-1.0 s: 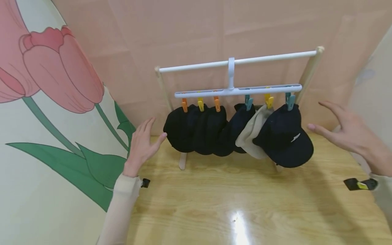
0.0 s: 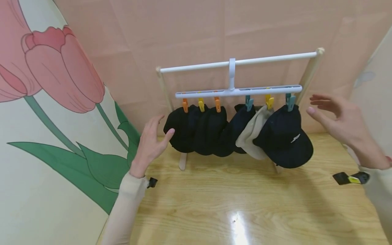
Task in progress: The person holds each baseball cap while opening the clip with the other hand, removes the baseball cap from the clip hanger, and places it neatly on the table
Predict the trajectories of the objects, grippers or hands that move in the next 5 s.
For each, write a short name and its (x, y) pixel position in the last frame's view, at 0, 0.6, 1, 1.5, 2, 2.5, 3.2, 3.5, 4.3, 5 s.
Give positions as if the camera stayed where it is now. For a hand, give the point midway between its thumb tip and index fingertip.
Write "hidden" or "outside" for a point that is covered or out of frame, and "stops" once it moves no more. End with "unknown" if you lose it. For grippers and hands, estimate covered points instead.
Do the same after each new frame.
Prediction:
left hand: (177, 122) (185, 123) (193, 121) (201, 119) (216, 119) (242, 129) (259, 128) (266, 126) (275, 122) (283, 120)
right hand: (317, 103) (312, 101) (306, 101) (302, 99) (300, 99) stops

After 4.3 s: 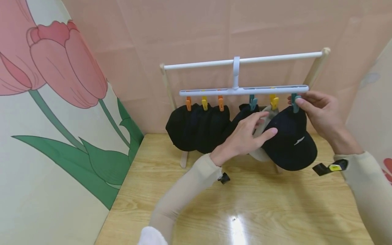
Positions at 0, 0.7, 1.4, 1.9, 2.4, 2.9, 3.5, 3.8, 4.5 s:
left hand: (279, 122) (286, 120) (292, 116) stops

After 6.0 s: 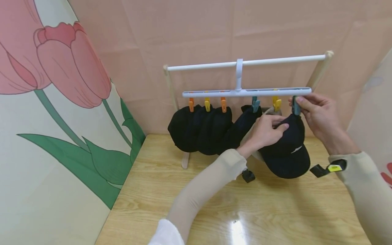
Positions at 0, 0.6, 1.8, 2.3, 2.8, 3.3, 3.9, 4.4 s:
black baseball cap with white logo: (287, 146) (288, 149) (287, 162) (288, 165) (285, 168) stops
teal hanger clip: (296, 105) (296, 105) (297, 104) (300, 101) (296, 90) stops
left hand: (296, 122) (297, 125) (301, 136) (298, 140) (292, 142) (290, 144) stops
right hand: (303, 95) (303, 96) (304, 99) (302, 104) (302, 112) (304, 119) (308, 132) (308, 145)

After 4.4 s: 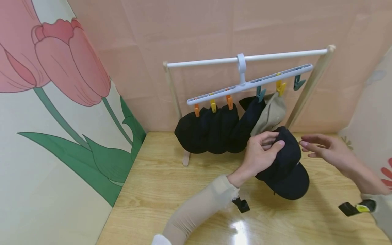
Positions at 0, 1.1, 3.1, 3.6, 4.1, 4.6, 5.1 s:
black baseball cap with white logo: (285, 164) (286, 164) (280, 173) (269, 171) (262, 171) (255, 171) (244, 169)
left hand: (290, 139) (290, 138) (269, 149) (256, 148) (246, 150) (238, 150) (224, 149)
right hand: (310, 142) (311, 163) (309, 168) (300, 165) (295, 165) (291, 164) (282, 163)

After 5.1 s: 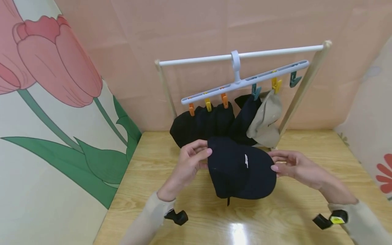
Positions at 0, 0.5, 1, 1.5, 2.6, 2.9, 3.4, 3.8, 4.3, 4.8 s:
black baseball cap with white logo: (240, 169) (233, 169) (227, 169) (221, 170) (212, 171) (210, 172) (205, 172) (202, 173) (200, 175) (198, 176)
left hand: (219, 149) (211, 149) (206, 150) (199, 152) (190, 156) (188, 156) (184, 157) (181, 156) (180, 157) (178, 158)
right hand: (278, 162) (272, 162) (266, 164) (261, 165) (250, 167) (248, 168) (244, 170) (241, 171) (238, 172) (236, 173)

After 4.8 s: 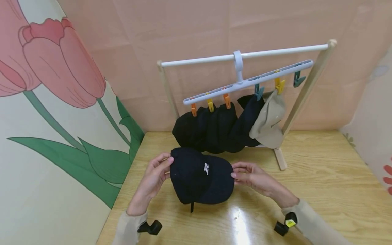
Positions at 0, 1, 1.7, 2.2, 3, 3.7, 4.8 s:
black baseball cap with white logo: (200, 177) (200, 179) (200, 181) (198, 181) (197, 182) (195, 182) (193, 181)
left hand: (180, 159) (179, 163) (179, 166) (178, 166) (177, 167) stops
right hand: (238, 174) (237, 175) (235, 176) (234, 176) (232, 178) (229, 179) (226, 180)

